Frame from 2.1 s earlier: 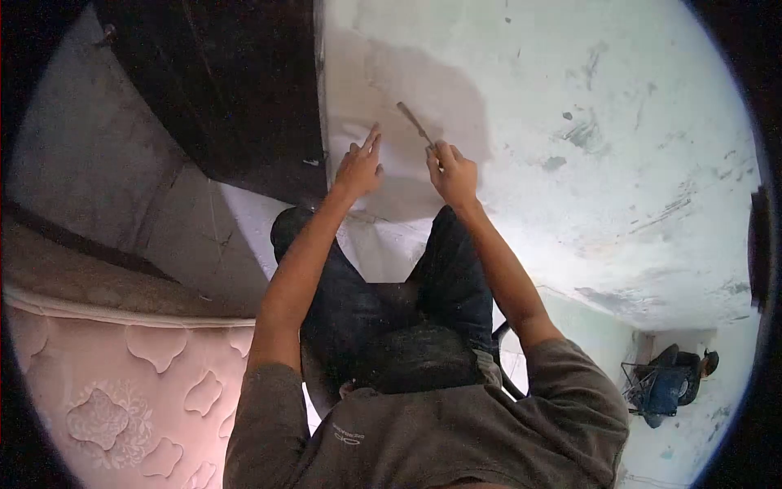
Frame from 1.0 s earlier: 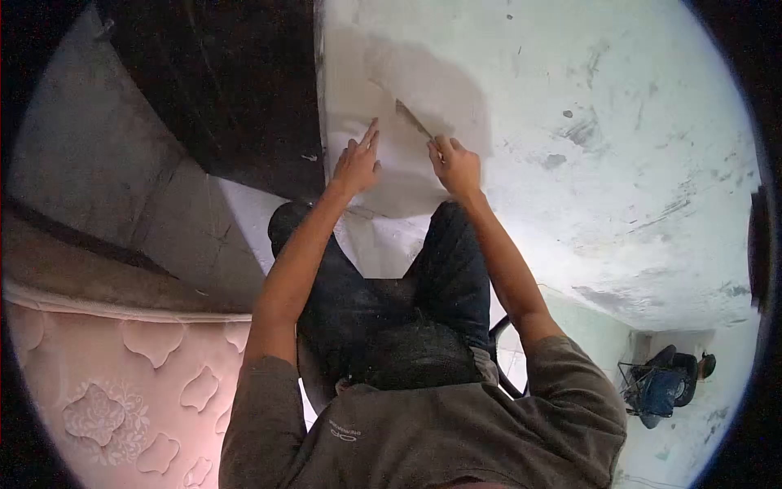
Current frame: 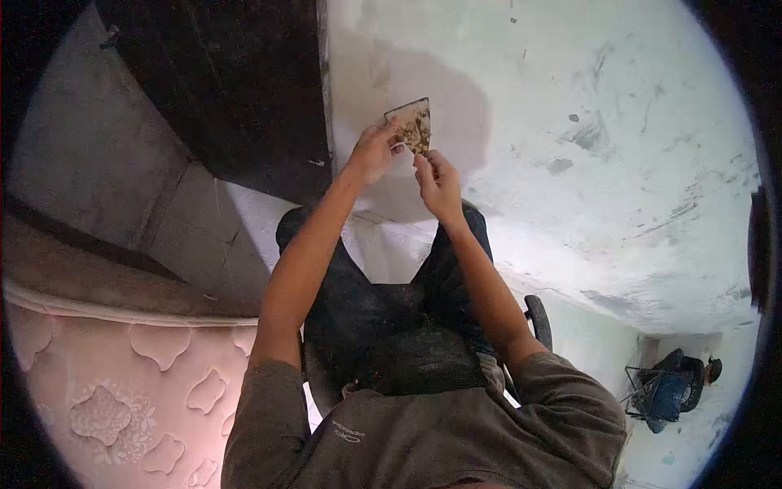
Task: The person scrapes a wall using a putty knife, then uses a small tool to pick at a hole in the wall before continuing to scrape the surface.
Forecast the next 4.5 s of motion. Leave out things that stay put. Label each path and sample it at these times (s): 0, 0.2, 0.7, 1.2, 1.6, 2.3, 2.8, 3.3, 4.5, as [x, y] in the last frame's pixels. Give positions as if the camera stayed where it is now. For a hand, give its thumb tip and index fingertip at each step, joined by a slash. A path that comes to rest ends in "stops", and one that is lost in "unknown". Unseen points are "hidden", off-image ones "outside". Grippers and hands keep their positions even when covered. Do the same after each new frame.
putty knife with yellow handle: [417, 141] [420, 122] [411, 110] [411, 108] [410, 115] [407, 127] [418, 100] [403, 59] [397, 63]
left hand: [395, 114]/[406, 118] [391, 119]/[394, 122] [384, 119]/[374, 116] [379, 118]/[370, 113] [382, 119]/[374, 118] [386, 113]/[388, 122] [381, 107]/[389, 110] [355, 89]/[363, 89] [357, 91]/[359, 91]
right hand: [418, 159]/[423, 170] [424, 140]/[434, 143] [417, 126]/[426, 127] [415, 126]/[425, 126] [415, 130]/[426, 134] [410, 143]/[421, 151] [422, 132]/[429, 122] [409, 94]/[418, 82] [411, 93]/[416, 80]

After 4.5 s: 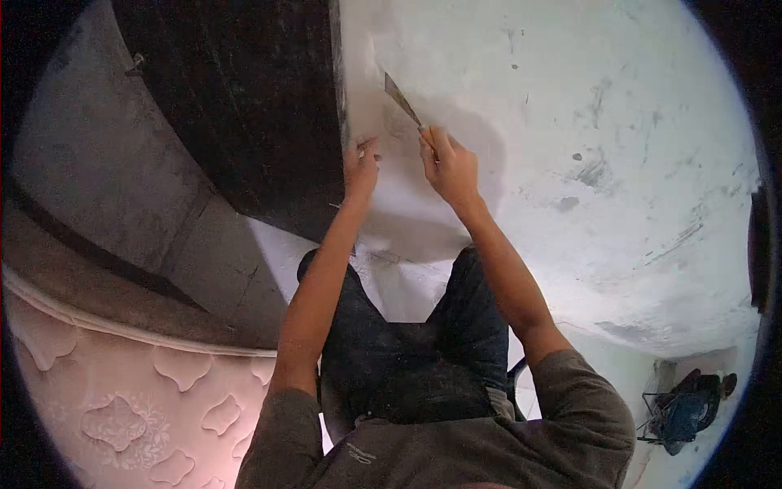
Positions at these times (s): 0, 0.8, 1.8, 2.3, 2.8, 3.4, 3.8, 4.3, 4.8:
putty knife with yellow handle: [412, 115] [410, 116] [427, 115] [414, 124] [433, 116] [412, 117] [421, 109] [413, 113] [408, 117]

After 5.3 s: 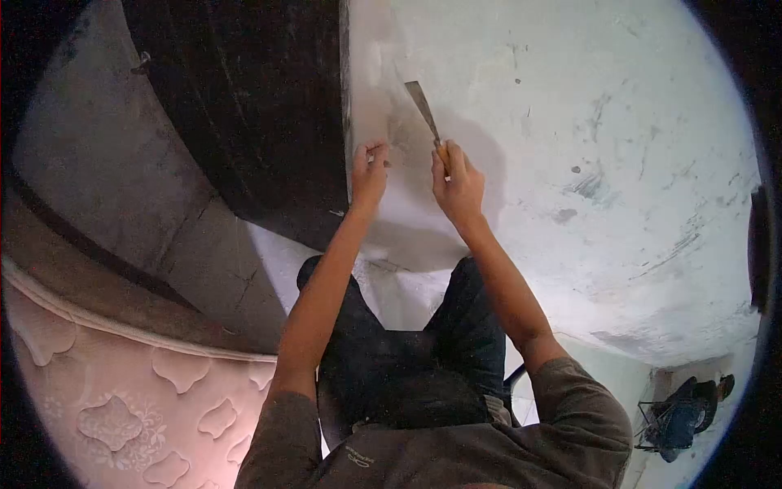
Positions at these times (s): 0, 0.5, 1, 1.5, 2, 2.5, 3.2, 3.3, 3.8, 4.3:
putty knife with yellow handle: [430, 125] [416, 134] [417, 135] [431, 130] [430, 132] [422, 150] [435, 162] [437, 160] [472, 121] [417, 119]
left hand: [386, 144]/[387, 143] [387, 146]/[388, 143] [387, 146]/[387, 143] [382, 145]/[382, 142] [383, 141]/[383, 141] [408, 137]/[417, 141] [423, 145]/[431, 147] [426, 149]/[433, 150] [409, 134]/[414, 133] [351, 121]/[353, 115]
right hand: [437, 155]/[444, 143] [431, 158]/[436, 149] [428, 159]/[434, 149] [435, 162]/[441, 152] [432, 161]/[440, 156] [428, 183]/[425, 186] [443, 197]/[438, 206] [444, 198]/[440, 206] [461, 151]/[461, 158] [422, 148]/[433, 147]

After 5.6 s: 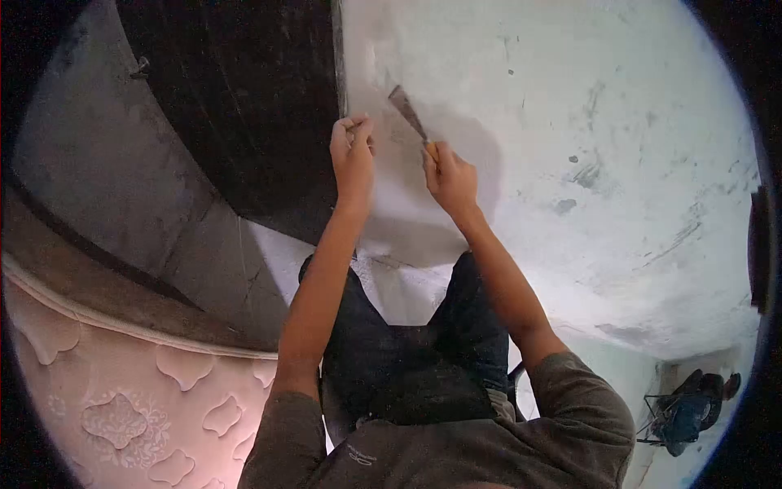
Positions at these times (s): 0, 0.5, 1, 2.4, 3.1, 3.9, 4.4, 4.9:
right hand: [426, 154]/[434, 150] [425, 154]/[435, 153] [417, 158]/[427, 158] [416, 147]/[424, 148] [420, 142]/[425, 143] stops

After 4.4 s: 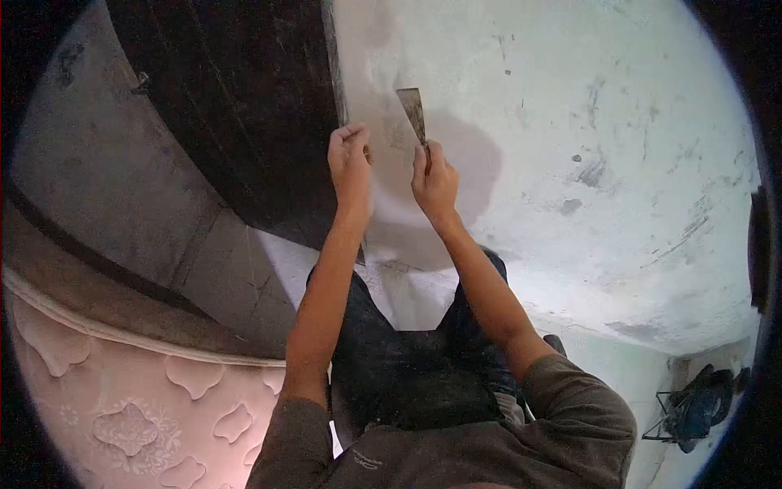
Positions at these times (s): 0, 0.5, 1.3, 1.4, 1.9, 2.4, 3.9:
putty knife with yellow handle: [418, 127] [417, 125] [401, 125] [418, 119] [418, 117] [409, 114] [393, 109]
right hand: [418, 149]/[422, 148] [418, 145]/[422, 145] [411, 146]/[417, 147] [419, 140]/[425, 142] [419, 137]/[423, 138] [412, 137]/[419, 135] [401, 130]/[408, 131]

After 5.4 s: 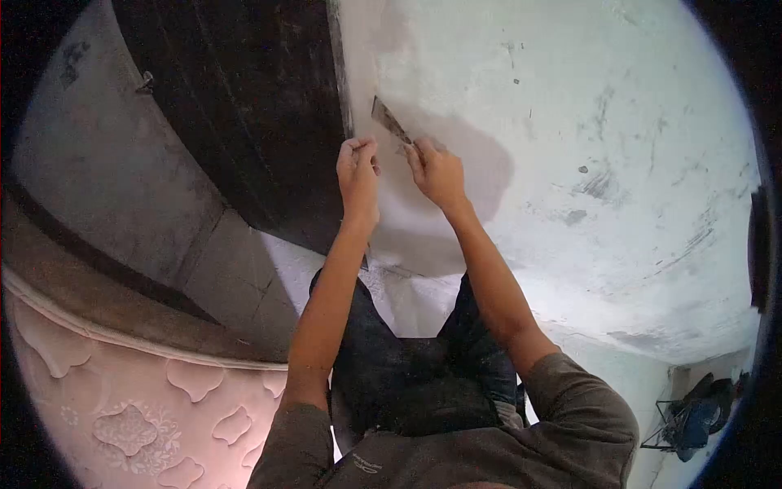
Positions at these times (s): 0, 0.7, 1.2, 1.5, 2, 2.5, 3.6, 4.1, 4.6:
putty knife with yellow handle: [398, 131] [397, 133] [412, 127] [421, 118] [429, 113] [424, 121] [429, 115] [420, 119] [411, 126]
right hand: [411, 148]/[420, 148] [413, 148]/[419, 148] [427, 145]/[433, 147] [433, 138]/[440, 140] [440, 133]/[448, 136] [438, 141]/[446, 144] [437, 135]/[445, 138] [432, 138]/[441, 138] [424, 141]/[433, 140]

